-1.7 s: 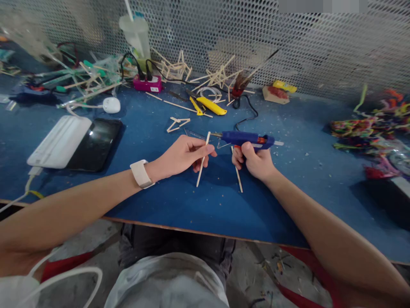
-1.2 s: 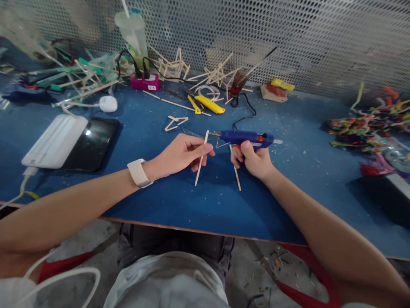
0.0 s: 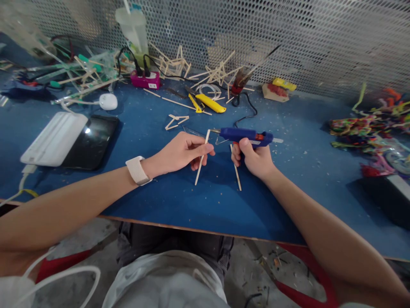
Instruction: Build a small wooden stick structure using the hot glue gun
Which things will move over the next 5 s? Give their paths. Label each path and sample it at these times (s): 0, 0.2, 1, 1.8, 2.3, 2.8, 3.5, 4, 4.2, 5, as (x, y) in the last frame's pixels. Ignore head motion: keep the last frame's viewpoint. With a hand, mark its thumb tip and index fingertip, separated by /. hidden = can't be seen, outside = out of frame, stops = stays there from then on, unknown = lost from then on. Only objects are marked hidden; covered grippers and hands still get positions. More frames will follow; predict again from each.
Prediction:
blue hot glue gun: (247, 137) (255, 132) (250, 129) stops
thin wooden stick: (202, 157) (202, 158) (198, 153) stops
left hand: (224, 149)/(211, 161) (223, 146)/(212, 161) (218, 137)/(208, 154) stops
right hand: (239, 136)/(239, 154) (250, 130)/(239, 150) (256, 119)/(263, 112) (245, 161)/(251, 163) (251, 160)/(247, 165) (248, 171)/(240, 172) (246, 168)/(241, 176) (248, 170)/(242, 181) (241, 165)/(237, 176) (235, 175)/(229, 179)

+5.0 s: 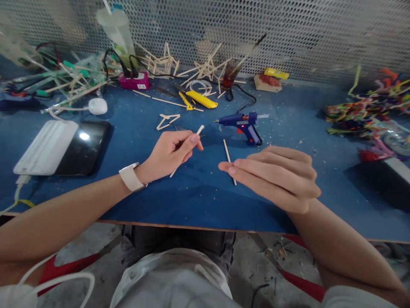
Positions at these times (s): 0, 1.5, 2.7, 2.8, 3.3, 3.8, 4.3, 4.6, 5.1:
thin wooden stick: (187, 151) (190, 128) (196, 129) (196, 129) (196, 129) (198, 130) stops
thin wooden stick: (230, 162) (210, 137) (205, 147) stops
left hand: (203, 133)/(199, 154) (194, 127)/(197, 143) (196, 132)/(209, 136) (198, 133)/(208, 137) (200, 134)/(201, 148) (201, 134)/(204, 146) (200, 135)/(210, 139) (202, 135)/(207, 136) (201, 132)/(202, 137)
right hand: (227, 170)/(221, 175) (212, 140)/(205, 140) (198, 137)/(204, 135) (198, 137)/(204, 136) (198, 136)/(203, 136) (199, 136)/(202, 136) (200, 137)/(203, 137) (199, 136)/(203, 137) (203, 134)/(204, 136)

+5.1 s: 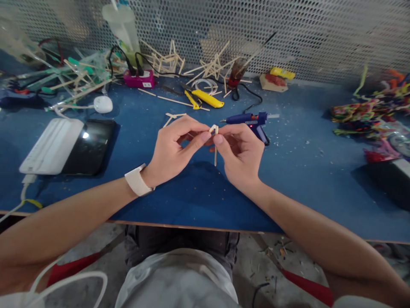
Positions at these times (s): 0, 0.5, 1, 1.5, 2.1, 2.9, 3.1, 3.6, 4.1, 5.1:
thin wooden stick: (211, 130) (212, 131) (202, 148) (204, 148) stops
left hand: (214, 132)/(213, 137) (217, 141)/(214, 138) (219, 144)/(216, 140) (220, 145)/(215, 141) (221, 147)/(216, 140) (221, 147)/(217, 144) (221, 148)/(216, 143) (222, 152)/(216, 143) (223, 150)/(213, 144) (219, 146)/(213, 145)
right hand: (216, 134)/(214, 136) (214, 138)/(215, 137) (214, 140)/(215, 138) (214, 141)/(215, 140) (218, 138)/(215, 136) (217, 138)/(216, 136) (217, 138)/(216, 136) (216, 140)/(214, 138) (218, 138)/(216, 138) (226, 137)/(222, 131)

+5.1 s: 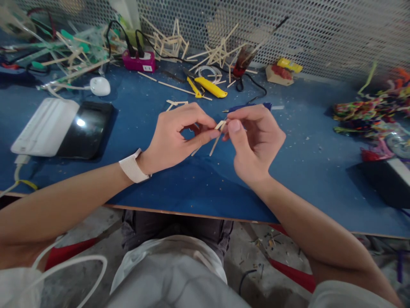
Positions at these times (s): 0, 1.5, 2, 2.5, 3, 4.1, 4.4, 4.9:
thin wooden stick: (206, 139) (213, 128) (213, 126) stops
right hand: (230, 123)/(225, 119) (228, 127)/(223, 126) (242, 121)/(240, 123) (238, 121)/(235, 119) (234, 120)/(230, 125) (224, 125)/(216, 112) (219, 125)/(216, 121) (268, 104)/(251, 110)

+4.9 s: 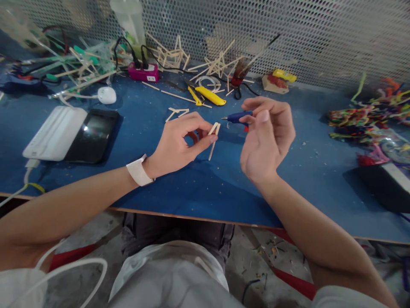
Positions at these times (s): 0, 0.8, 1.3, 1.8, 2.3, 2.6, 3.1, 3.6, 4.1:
right hand: (262, 113)/(247, 118) (219, 134)/(222, 120) (219, 134)/(220, 116) (218, 135)/(215, 126) (220, 135)/(215, 125) (219, 135)/(217, 122) (219, 135)/(219, 120) (220, 133)/(217, 126) (220, 134)/(216, 127)

